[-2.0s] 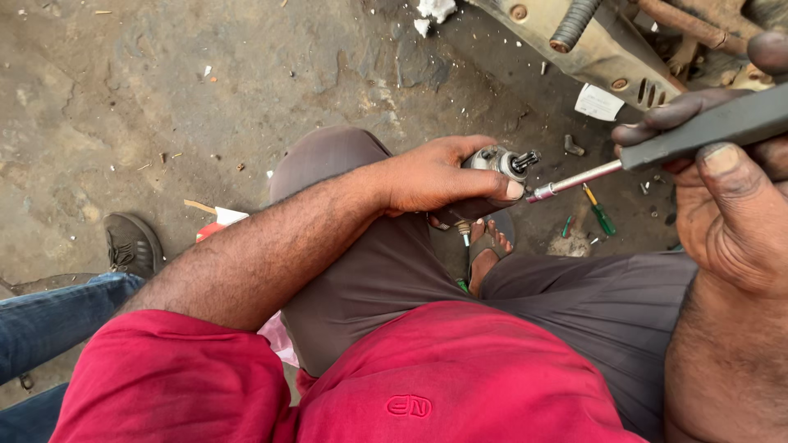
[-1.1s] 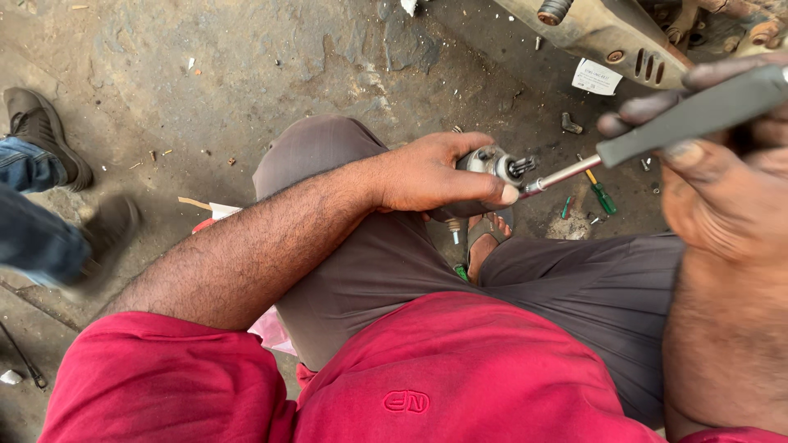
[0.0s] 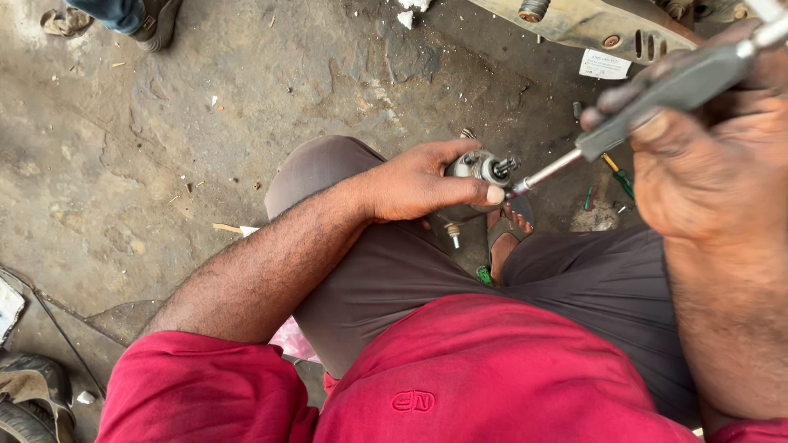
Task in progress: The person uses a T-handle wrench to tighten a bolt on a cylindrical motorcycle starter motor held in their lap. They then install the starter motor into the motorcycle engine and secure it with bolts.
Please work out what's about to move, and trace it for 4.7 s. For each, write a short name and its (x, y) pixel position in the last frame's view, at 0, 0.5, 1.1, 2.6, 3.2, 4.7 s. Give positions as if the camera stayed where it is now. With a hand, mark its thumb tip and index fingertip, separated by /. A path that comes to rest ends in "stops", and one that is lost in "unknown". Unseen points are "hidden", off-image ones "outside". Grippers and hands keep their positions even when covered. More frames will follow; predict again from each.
T-handle socket wrench with grey grip: (646, 107) (660, 118) (658, 108) (651, 106) (644, 114) (640, 108)
left hand: (494, 196)/(497, 164) (494, 195)/(495, 169) (479, 192)/(485, 167) (486, 192)/(501, 176) stops
right hand: (643, 115)/(661, 78) (622, 121)/(660, 65) (619, 117)/(660, 70) (635, 114)/(670, 71) (631, 119)/(659, 69) (620, 123)/(652, 90)

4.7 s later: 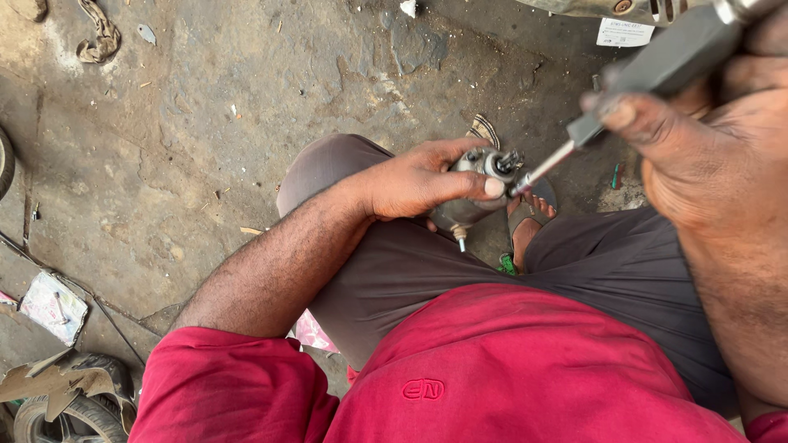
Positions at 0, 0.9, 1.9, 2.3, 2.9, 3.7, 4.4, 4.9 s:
T-handle socket wrench with grey grip: (640, 82) (645, 87) (528, 163) (526, 175) (531, 183) (526, 182) (655, 130) (628, 122)
left hand: (490, 187)/(505, 159) (486, 180)/(503, 154) (474, 237)/(501, 181) (474, 245)/(502, 174) (474, 247)/(503, 179) (477, 244)/(504, 167) (493, 228)/(487, 157) (490, 225)/(490, 155)
right hand: (619, 100)/(653, 61) (634, 105)/(667, 68) (500, 222)/(477, 148) (496, 230)/(473, 153) (494, 234)/(473, 158) (503, 227)/(491, 154) (656, 137)/(661, 104) (621, 139)/(647, 92)

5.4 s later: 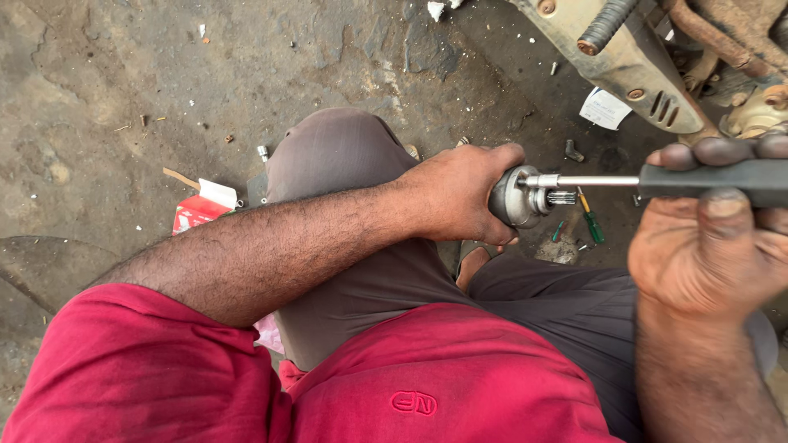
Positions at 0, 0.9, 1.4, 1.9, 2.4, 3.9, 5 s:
T-handle socket wrench with grey grip: (689, 181) (701, 173) (696, 177) (703, 178) (707, 180) (690, 190) (692, 187)
right hand: (698, 191)/(744, 144) (708, 180)/(786, 115) (679, 169)/(732, 129) (665, 164)/(733, 134) (665, 168)/(734, 113) (717, 184)/(750, 147) (729, 171)/(782, 108)

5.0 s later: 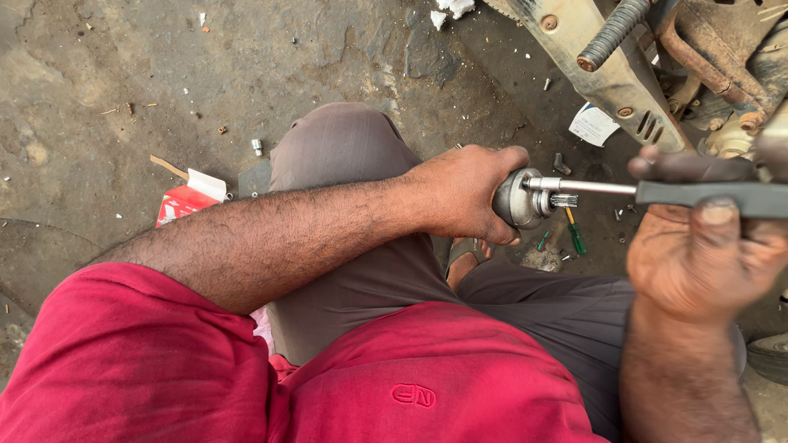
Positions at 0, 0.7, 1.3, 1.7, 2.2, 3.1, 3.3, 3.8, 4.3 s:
cylindrical starter motor: (517, 198) (516, 207) (515, 208) (518, 204) (513, 201) (514, 213) (515, 211) (500, 238) (497, 247)
T-handle socket wrench with grey grip: (683, 196) (687, 196) (688, 193) (685, 203) (666, 177) (686, 200) (702, 194) (681, 189) (679, 180)
left hand: (505, 242)/(519, 180) (506, 253)/(521, 188) (504, 255)/(523, 189) (509, 251)/(524, 185) (502, 250)/(514, 178) (503, 260)/(523, 194) (505, 260)/(523, 194) (545, 222)/(534, 223) (541, 240)/(533, 234)
right hand: (718, 181)/(765, 128) (715, 199)/(756, 162) (707, 204)/(773, 156) (716, 217)/(735, 178) (710, 202)/(738, 126) (712, 212)/(756, 188) (703, 205)/(770, 144) (708, 192)/(735, 171) (712, 193)/(727, 148)

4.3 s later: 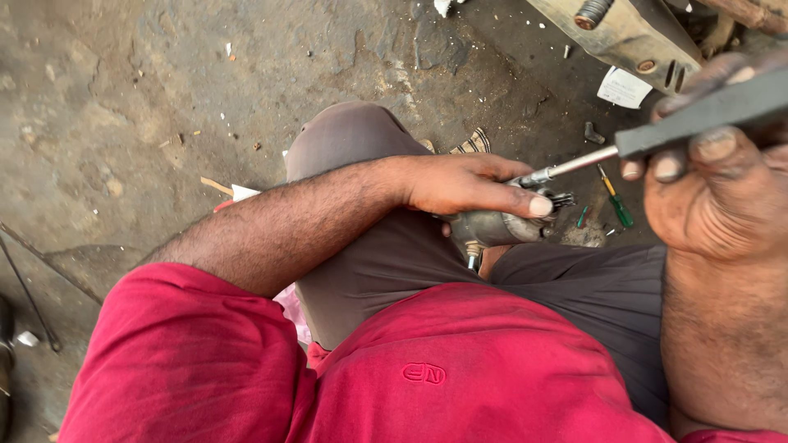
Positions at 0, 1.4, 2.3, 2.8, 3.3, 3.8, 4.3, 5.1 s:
cylindrical starter motor: (499, 221) (514, 192) (510, 168) (511, 175) (511, 180) (510, 179) (508, 165) (490, 143)
T-handle socket wrench with grey grip: (677, 127) (672, 142) (671, 150) (667, 141) (673, 170) (667, 152) (679, 140) (650, 172)
left hand: (534, 209)/(539, 206) (532, 228)/(525, 201) (527, 209)/(508, 173) (530, 213)/(515, 181) (529, 221)/(511, 179) (529, 220)/(510, 179) (529, 208)/(505, 161) (500, 182)/(480, 109)
right hand: (714, 135)/(728, 84) (716, 163)/(741, 92) (709, 164)/(743, 118) (713, 179)/(732, 105) (714, 186)/(747, 126) (717, 183)/(754, 111) (688, 156)/outside (753, 227)/(722, 203)

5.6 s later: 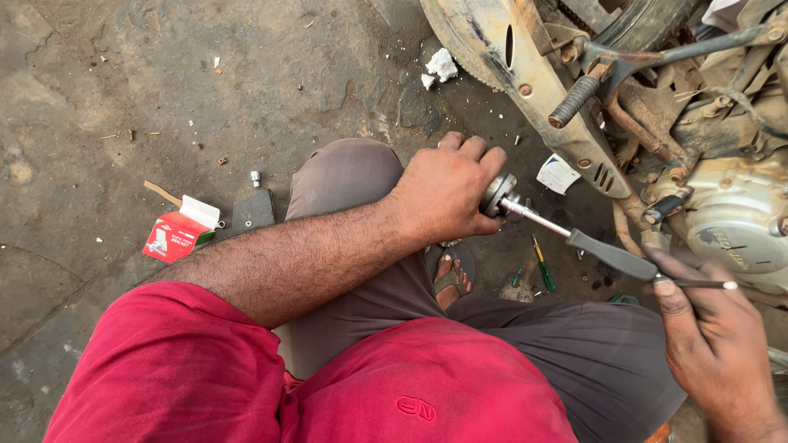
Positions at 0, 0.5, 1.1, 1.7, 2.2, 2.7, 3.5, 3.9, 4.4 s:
cylindrical starter motor: (492, 193) (490, 193) (483, 197) (486, 199) (490, 199) (490, 203) (489, 209) (489, 206) (485, 199)
T-handle socket wrench with grey grip: (603, 251) (586, 270) (576, 257) (568, 270) (564, 267) (546, 277) (561, 273) (532, 279) (564, 254)
left hand: (492, 226)/(489, 165) (488, 226)/(487, 164) (486, 228)/(482, 166) (483, 232)/(495, 171) (488, 230)/(495, 169) (488, 233)/(501, 172) (488, 236)/(496, 179) (484, 235)/(500, 176) (486, 230)/(493, 174)
right hand: (658, 282)/(660, 279) (651, 320)/(676, 273) (627, 315)/(639, 276) (625, 299)/(670, 262) (615, 324)/(632, 276) (618, 305)/(590, 302) (612, 315)/(626, 294) (580, 330)/(578, 331) (607, 333)/(640, 290)

